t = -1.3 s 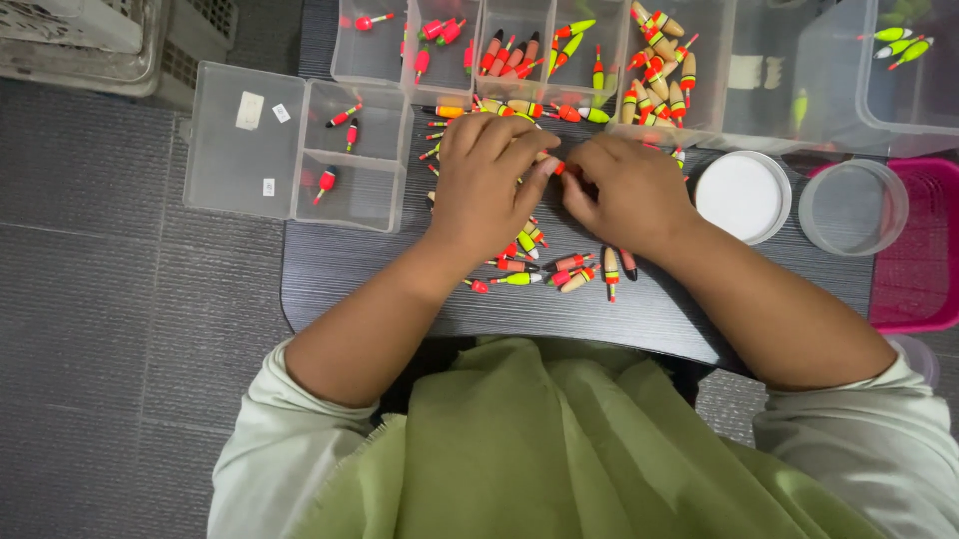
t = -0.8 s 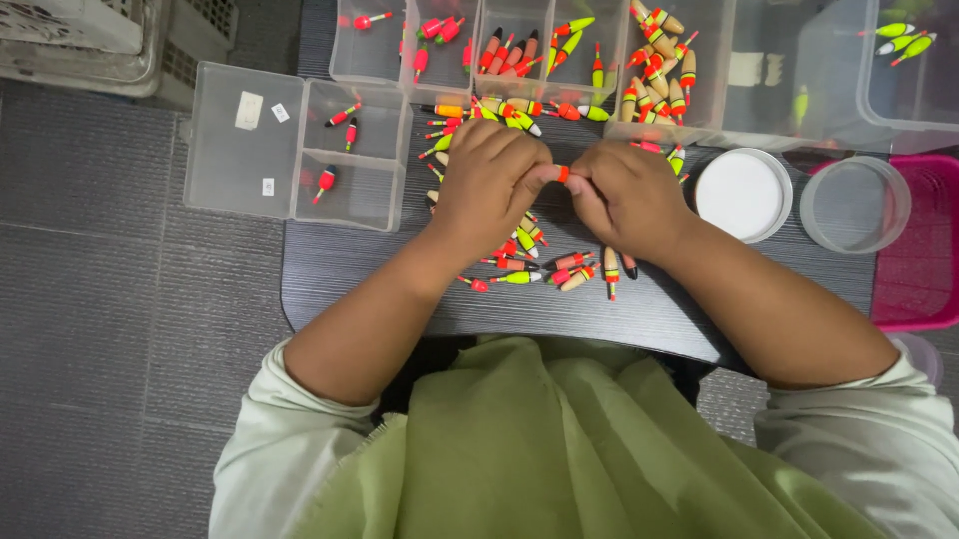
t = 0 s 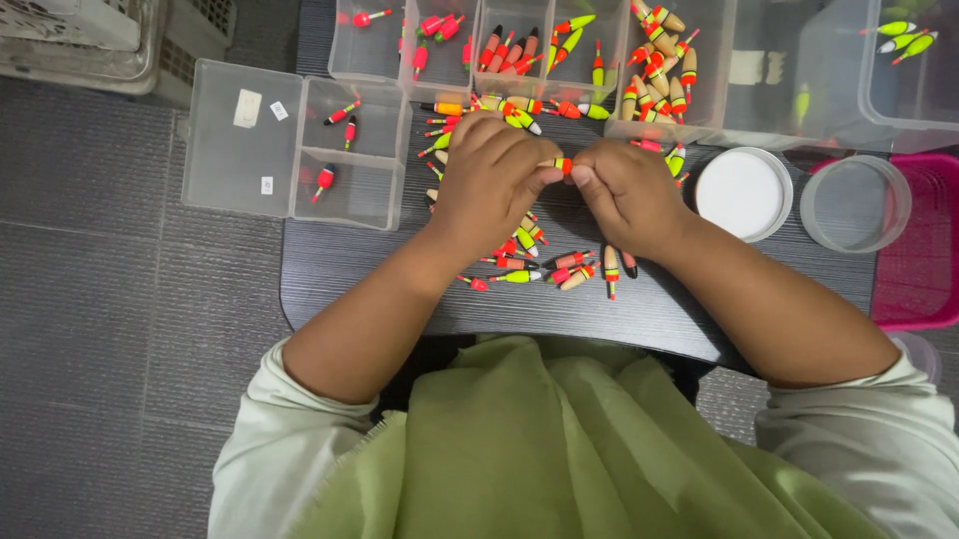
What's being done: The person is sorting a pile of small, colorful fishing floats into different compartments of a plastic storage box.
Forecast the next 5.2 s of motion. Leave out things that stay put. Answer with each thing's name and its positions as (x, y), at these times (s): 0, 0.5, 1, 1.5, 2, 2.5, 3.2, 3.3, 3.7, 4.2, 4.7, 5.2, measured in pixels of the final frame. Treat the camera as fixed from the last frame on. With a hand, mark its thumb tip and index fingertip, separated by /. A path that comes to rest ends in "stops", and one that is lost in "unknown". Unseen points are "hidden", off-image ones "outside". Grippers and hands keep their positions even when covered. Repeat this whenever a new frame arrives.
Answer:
tan float with orange and yellow bands: (556, 165) (557, 164) (557, 164) (676, 78) hidden hidden hidden hidden hidden hidden hidden hidden
small pink-red float: hidden hidden hidden (532, 157) (534, 172) (555, 166) (563, 166) (563, 167) (564, 165) (564, 170) (565, 177) (437, 60)
left hand: (562, 169)/(558, 155) (548, 160)/(551, 153) (548, 159)/(551, 153) (524, 175)/(539, 139) (525, 177)/(537, 157) (562, 176)/(559, 153) (560, 171)/(552, 162) (558, 171)/(553, 163) (561, 174)/(552, 158) (560, 171)/(552, 166) (560, 178)/(554, 169) (434, 96)/(463, 82)
right hand: (583, 169)/(573, 176) (582, 173)/(572, 173) (580, 172)/(573, 168) (674, 84)/(689, 109) (578, 169)/(586, 159) (577, 174)/(573, 161) (581, 174)/(580, 170) (583, 174)/(582, 169) (582, 172)/(582, 165) (580, 180)/(576, 163) (579, 184)/(573, 167) (557, 205)/(562, 185)

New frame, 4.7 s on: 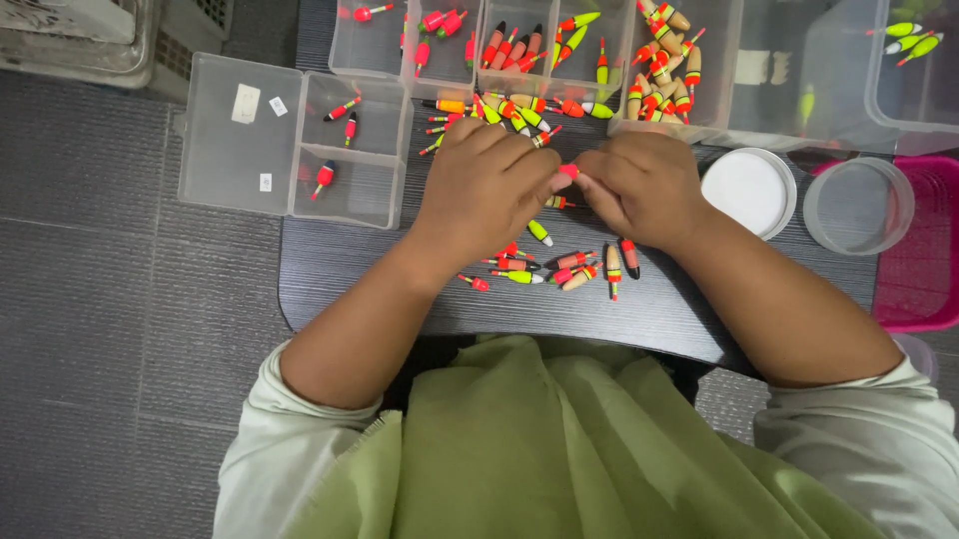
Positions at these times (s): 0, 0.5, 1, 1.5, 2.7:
small pink-red float: (568, 172) (435, 48) stops
tan float with orange and yellow bands: (553, 201) (553, 201) (545, 189) (561, 165) (564, 154)
left hand: (563, 172)/(556, 163) (432, 86)/(462, 72) (531, 146)/(544, 127) (553, 163)/(549, 161) (544, 160)/(550, 140)
right hand: (580, 178)/(574, 161) (558, 200)/(564, 179) (558, 202)/(565, 183) (569, 176)/(572, 157) (586, 159)/(588, 156)

